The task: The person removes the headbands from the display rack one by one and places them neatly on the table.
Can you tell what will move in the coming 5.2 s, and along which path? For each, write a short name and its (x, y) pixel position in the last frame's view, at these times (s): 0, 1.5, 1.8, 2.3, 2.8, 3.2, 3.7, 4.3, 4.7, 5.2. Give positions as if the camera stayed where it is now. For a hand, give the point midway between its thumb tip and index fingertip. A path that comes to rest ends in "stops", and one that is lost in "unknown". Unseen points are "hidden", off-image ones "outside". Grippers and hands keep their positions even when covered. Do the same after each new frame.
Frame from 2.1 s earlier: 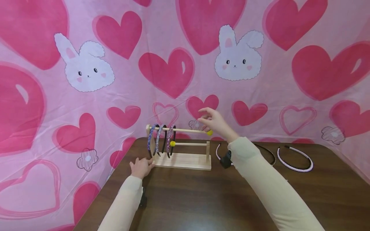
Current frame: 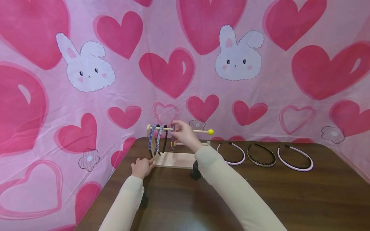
purple rhinestone headband: (173, 137) (212, 120) (221, 124) (231, 136) (238, 152) (243, 162) (247, 167) (245, 176) (243, 180) (243, 183)
right hand: (171, 129) (214, 113) (223, 116) (233, 130) (239, 145) (244, 155) (253, 170) (254, 187) (248, 194) (246, 201)

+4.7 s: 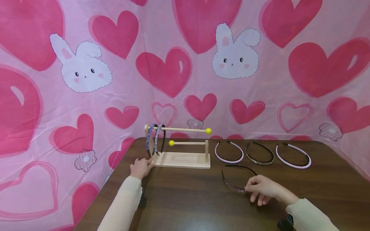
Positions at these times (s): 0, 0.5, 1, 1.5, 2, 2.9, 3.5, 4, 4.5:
right hand: (247, 192) (244, 199) (241, 201) (236, 194) (230, 164) (195, 122) (172, 127) (158, 132) (153, 134)

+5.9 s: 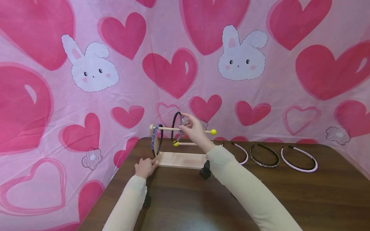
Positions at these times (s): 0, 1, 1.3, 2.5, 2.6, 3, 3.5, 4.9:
silver rhinestone headband: (179, 128) (209, 123) (218, 124) (258, 140) (262, 145) (277, 156) (288, 167) (288, 184)
right hand: (180, 120) (217, 120) (227, 120) (269, 137) (271, 140) (284, 153) (292, 165) (302, 195)

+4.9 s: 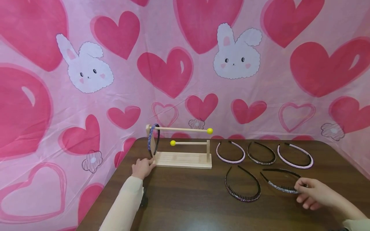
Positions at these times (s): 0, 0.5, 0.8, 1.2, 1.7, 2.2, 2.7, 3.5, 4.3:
silver rhinestone headband: (282, 181) (282, 185) (280, 185) stops
right hand: (298, 192) (288, 200) (283, 200) (278, 196) (267, 167) (245, 140) (225, 119) (187, 109) (159, 122)

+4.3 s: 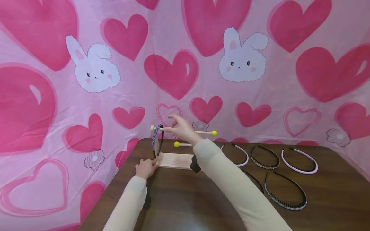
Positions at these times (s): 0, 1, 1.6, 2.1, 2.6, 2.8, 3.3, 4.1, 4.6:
blue rhinestone headband: (157, 141) (156, 140) (157, 140) (161, 137) (167, 128) (171, 125) (186, 120) (210, 122) (231, 124)
right hand: (164, 123) (153, 134) (153, 134) (158, 132) (163, 124) (168, 122) (184, 117) (210, 117) (233, 118)

